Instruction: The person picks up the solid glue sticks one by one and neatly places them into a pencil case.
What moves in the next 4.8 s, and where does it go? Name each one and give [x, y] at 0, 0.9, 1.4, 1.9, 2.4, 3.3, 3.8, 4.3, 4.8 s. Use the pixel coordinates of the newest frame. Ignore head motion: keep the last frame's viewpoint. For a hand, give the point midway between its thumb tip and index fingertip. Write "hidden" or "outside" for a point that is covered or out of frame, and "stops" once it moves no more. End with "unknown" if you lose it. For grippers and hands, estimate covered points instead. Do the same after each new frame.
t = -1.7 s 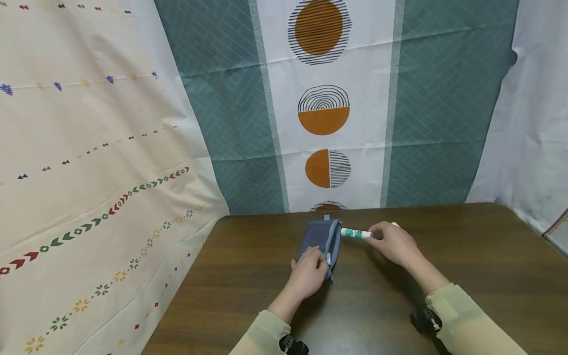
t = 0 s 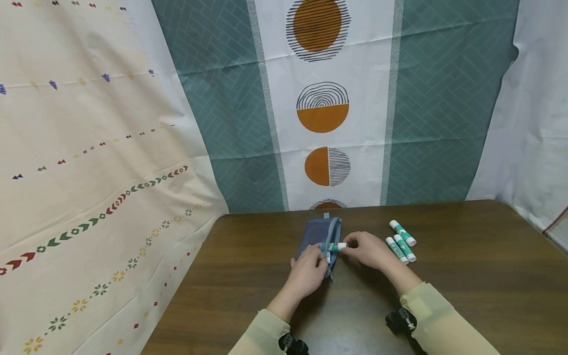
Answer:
green and white glue stick: [333, 247] [325, 248] [324, 247] [320, 247] stops
right hand: [340, 249] [335, 250] [337, 252] [332, 251] [329, 250] [339, 246] [354, 245] [367, 243] [386, 244]

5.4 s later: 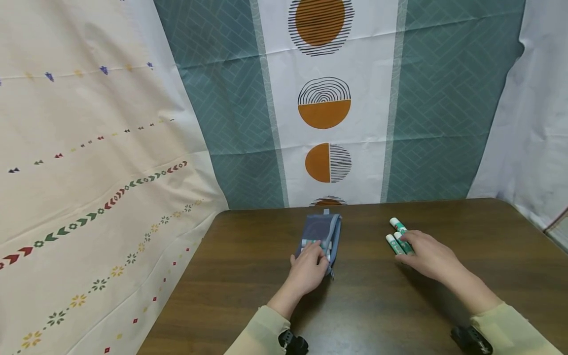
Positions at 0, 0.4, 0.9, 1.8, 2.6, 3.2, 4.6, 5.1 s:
green and white glue stick: [396, 247] [398, 248] [396, 249] [394, 248] [391, 250] [392, 250] [387, 250] [382, 245]
right hand: [396, 250] [399, 256] [399, 259] [401, 259] [402, 260] [402, 262] [400, 257] [394, 253]

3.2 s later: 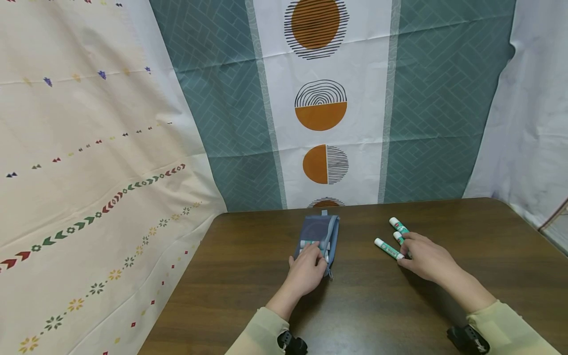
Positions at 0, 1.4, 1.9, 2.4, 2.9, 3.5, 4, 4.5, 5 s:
green and white glue stick: [389, 249] [385, 250] [379, 245] [370, 242] [359, 240] [347, 237] [337, 238] [329, 239] [324, 239]
right hand: [399, 262] [397, 257] [392, 253] [383, 249] [369, 246] [355, 241] [347, 242] [339, 242] [334, 242]

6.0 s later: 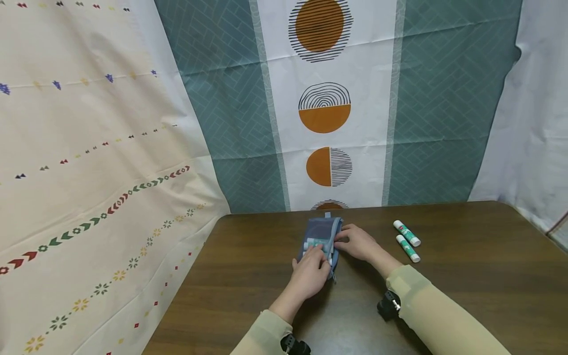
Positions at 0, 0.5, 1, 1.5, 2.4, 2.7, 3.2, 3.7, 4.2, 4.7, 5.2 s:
right hand: [332, 244] [331, 245] [333, 245] [342, 239] [370, 236] [378, 234] [388, 236] [398, 241] [408, 246] [414, 253] [415, 258]

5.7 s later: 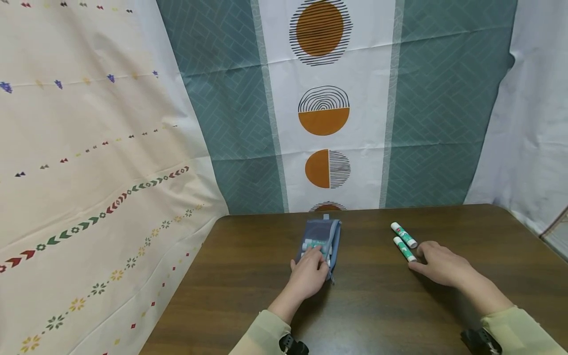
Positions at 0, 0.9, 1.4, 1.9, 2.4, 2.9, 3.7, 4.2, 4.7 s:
green and white glue stick: [405, 249] [406, 249] [406, 249] [404, 249] [402, 242] [397, 233] [383, 233] [367, 234] [357, 239]
right hand: [413, 262] [415, 263] [417, 263] [417, 260] [415, 250] [408, 245] [393, 242] [379, 241] [366, 244]

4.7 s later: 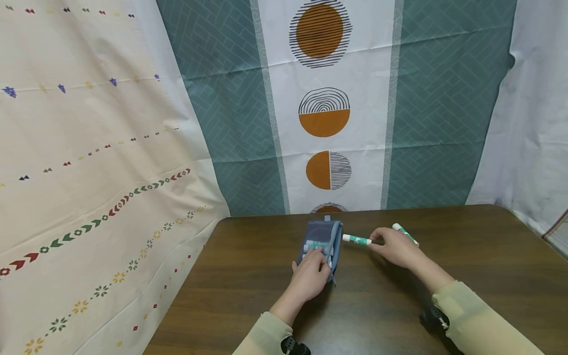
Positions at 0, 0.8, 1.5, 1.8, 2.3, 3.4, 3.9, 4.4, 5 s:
green and white glue stick: [358, 240] [342, 238] [332, 240] [328, 240] [324, 239] stops
right hand: [368, 245] [353, 242] [341, 242] [338, 242] [334, 241] [333, 243] [337, 244] [347, 240] [361, 237]

